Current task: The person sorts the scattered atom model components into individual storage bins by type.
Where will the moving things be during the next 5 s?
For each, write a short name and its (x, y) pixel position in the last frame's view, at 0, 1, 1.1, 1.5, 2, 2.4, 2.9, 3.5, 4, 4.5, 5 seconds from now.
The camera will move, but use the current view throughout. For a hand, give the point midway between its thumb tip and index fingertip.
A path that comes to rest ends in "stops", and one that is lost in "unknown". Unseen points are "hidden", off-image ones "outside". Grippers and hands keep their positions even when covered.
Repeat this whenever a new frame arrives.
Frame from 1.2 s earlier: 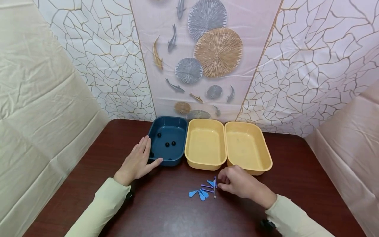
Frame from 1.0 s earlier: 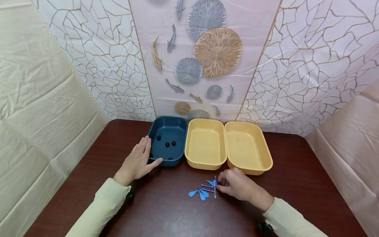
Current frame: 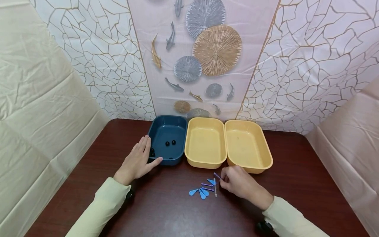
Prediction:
short purple stick: (217, 176) (219, 156) (217, 153) (208, 144) (200, 143) (198, 145) (193, 149) stops
right hand: (225, 180) (226, 160) (225, 157) (214, 147) (207, 146) (204, 146) (213, 148) (224, 176) (222, 192) (221, 195) (224, 191)

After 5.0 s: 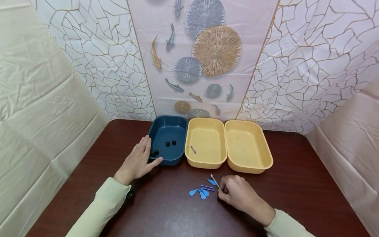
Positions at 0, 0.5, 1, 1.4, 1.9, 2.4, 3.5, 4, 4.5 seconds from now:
long pale stick: (216, 182) (218, 172) (217, 154) (211, 145) (201, 144) (198, 146) hidden hidden hidden
right hand: (224, 191) (229, 179) (227, 158) (221, 146) (210, 146) (207, 149) (221, 184) (217, 193) (215, 191)

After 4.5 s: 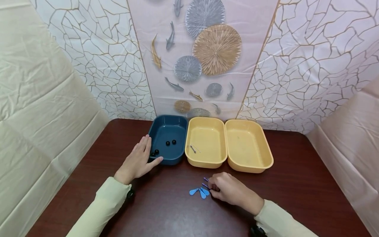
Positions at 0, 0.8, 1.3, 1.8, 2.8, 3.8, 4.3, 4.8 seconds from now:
short purple stick: (207, 180) (212, 178) (215, 159) (212, 145) (203, 151) stops
right hand: (215, 190) (220, 183) (223, 165) (219, 150) (209, 146) (219, 181) (214, 185) (214, 185)

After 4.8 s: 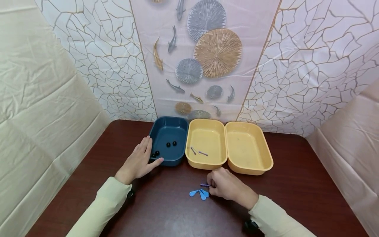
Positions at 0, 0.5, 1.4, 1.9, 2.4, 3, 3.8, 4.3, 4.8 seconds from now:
short purple stick: (205, 185) (210, 172) (205, 146) (204, 149) stops
right hand: (214, 186) (218, 172) (213, 148) (211, 147) (217, 153) (220, 172) (215, 183) stops

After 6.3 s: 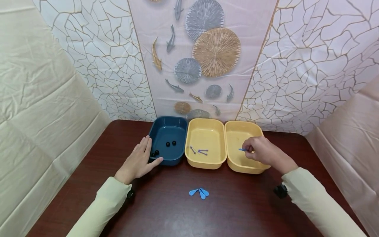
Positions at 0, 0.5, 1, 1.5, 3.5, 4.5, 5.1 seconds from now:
blue teardrop piece: (243, 150) (238, 151) (236, 155) stops
blue teardrop piece: (205, 192) (205, 192) (205, 192) (205, 192) (205, 192) (208, 190) (225, 179)
right hand: (248, 152) (242, 153) (242, 152) (242, 152) (209, 192) (214, 191) (232, 180)

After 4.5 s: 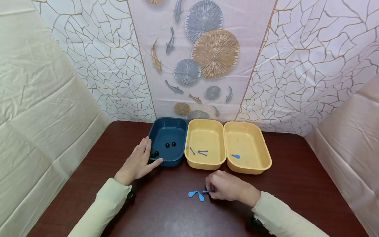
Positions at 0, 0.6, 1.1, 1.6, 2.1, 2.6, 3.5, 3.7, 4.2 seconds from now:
blue teardrop piece: (207, 191) (225, 180) (241, 160) (245, 151) (243, 154) (243, 155) hidden hidden (243, 155)
right hand: (214, 191) (232, 181) (247, 163) (250, 153) (247, 156) (248, 155) (237, 161) (231, 167) (215, 181)

